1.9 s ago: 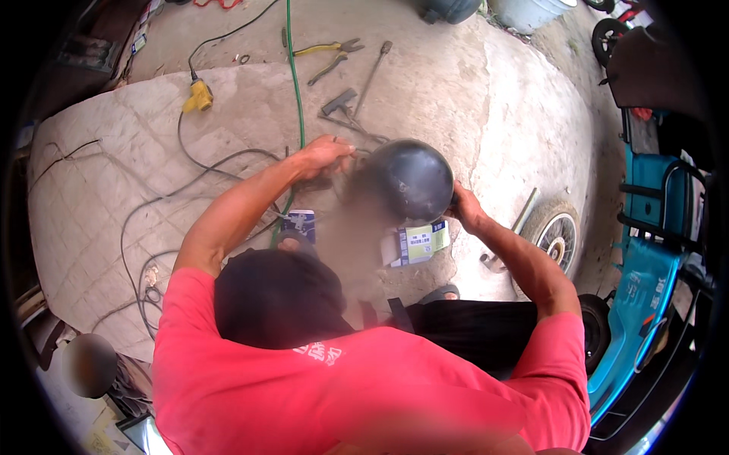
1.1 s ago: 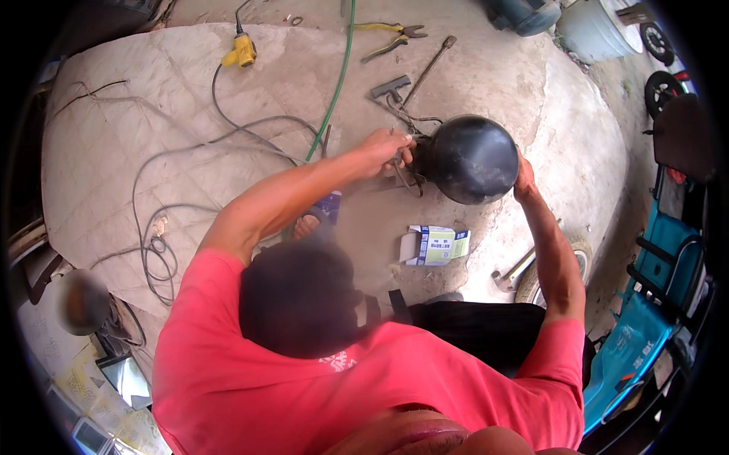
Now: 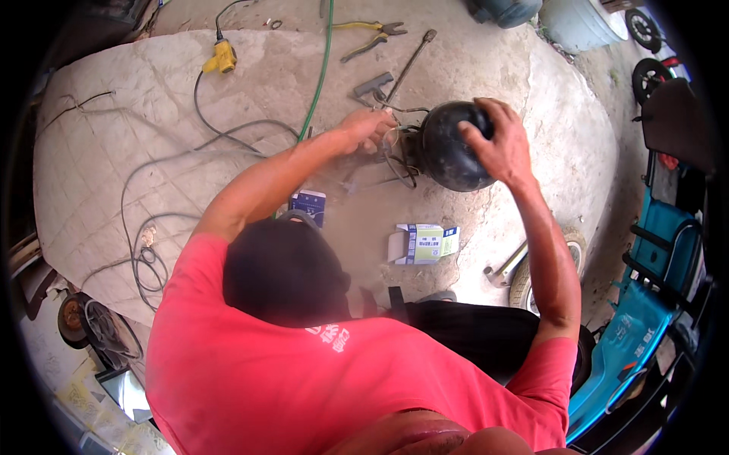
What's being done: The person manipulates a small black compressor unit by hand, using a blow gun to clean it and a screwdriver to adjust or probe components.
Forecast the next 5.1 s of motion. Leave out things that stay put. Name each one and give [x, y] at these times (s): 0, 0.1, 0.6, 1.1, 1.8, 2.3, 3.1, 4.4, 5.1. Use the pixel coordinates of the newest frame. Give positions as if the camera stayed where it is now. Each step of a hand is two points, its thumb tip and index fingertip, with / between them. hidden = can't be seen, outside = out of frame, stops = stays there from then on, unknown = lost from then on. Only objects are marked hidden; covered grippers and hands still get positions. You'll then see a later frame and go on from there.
black round compressor unit: [461, 146] [462, 146] [460, 139] [463, 142] [466, 146] [467, 146] [464, 147] [452, 113] [465, 117]
grey metal bracket tool: [372, 85] [371, 86] [371, 84] [370, 81] [374, 81] [353, 62] [357, 57] stops
T-handle socket wrench: [408, 68] [408, 68] [408, 68] [408, 68] [398, 63] [386, 34] stops
left hand: [389, 113]/[391, 125] [384, 109]/[383, 113] [373, 124]/[382, 101] [368, 117]/[363, 111] [358, 111]/[356, 103] [335, 74]/[331, 65] [404, 144]/[400, 154] [403, 81]/[395, 86] [494, 110]/[488, 86]
right hand: [466, 126]/[481, 98] [436, 145]/[446, 107] [425, 148]/[425, 113] [429, 151]/[427, 114] [433, 158]/[433, 122] [432, 155]/[431, 119] [446, 152]/[467, 104] [488, 96]/[495, 106] [483, 175]/[484, 172]

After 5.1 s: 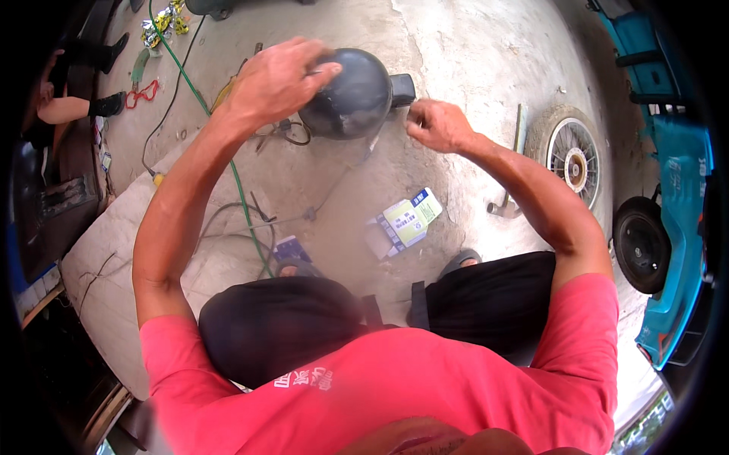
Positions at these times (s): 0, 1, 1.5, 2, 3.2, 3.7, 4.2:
black round compressor unit: [346, 93] [329, 90] [327, 94] [329, 94] [348, 99] stops
left hand: [335, 73]/[323, 57] [399, 94]/[399, 89] [400, 96]/[397, 89] [402, 100]/[409, 86] [349, 81]/[348, 63] [325, 193]/[327, 183] [326, 201]/[326, 192]
right hand: [412, 126]/[416, 121] [386, 157]/[372, 139] [416, 150]/[415, 143] [442, 138]/[441, 128] [452, 99]/[447, 104] [469, 119]/[459, 117] [473, 127]/[465, 124]

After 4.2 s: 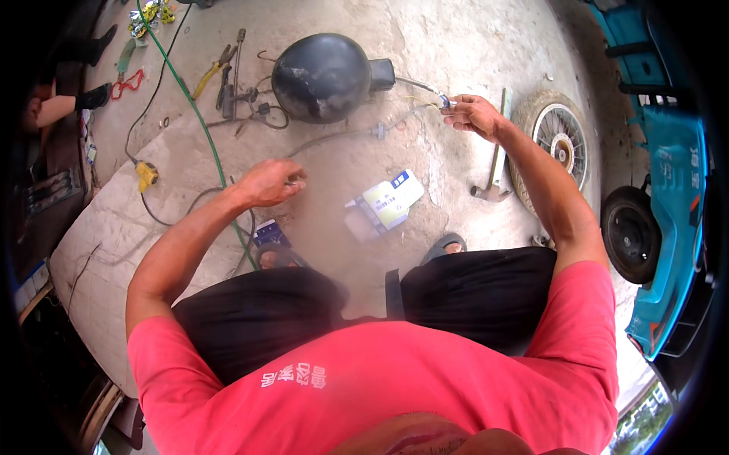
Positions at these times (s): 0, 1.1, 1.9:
left hand: [298, 185]/[299, 176] [315, 188]/[316, 176] [212, 19]/[186, 4]
right hand: [448, 106]/[441, 104] [448, 103]/[451, 109] [451, 109]/[454, 113]

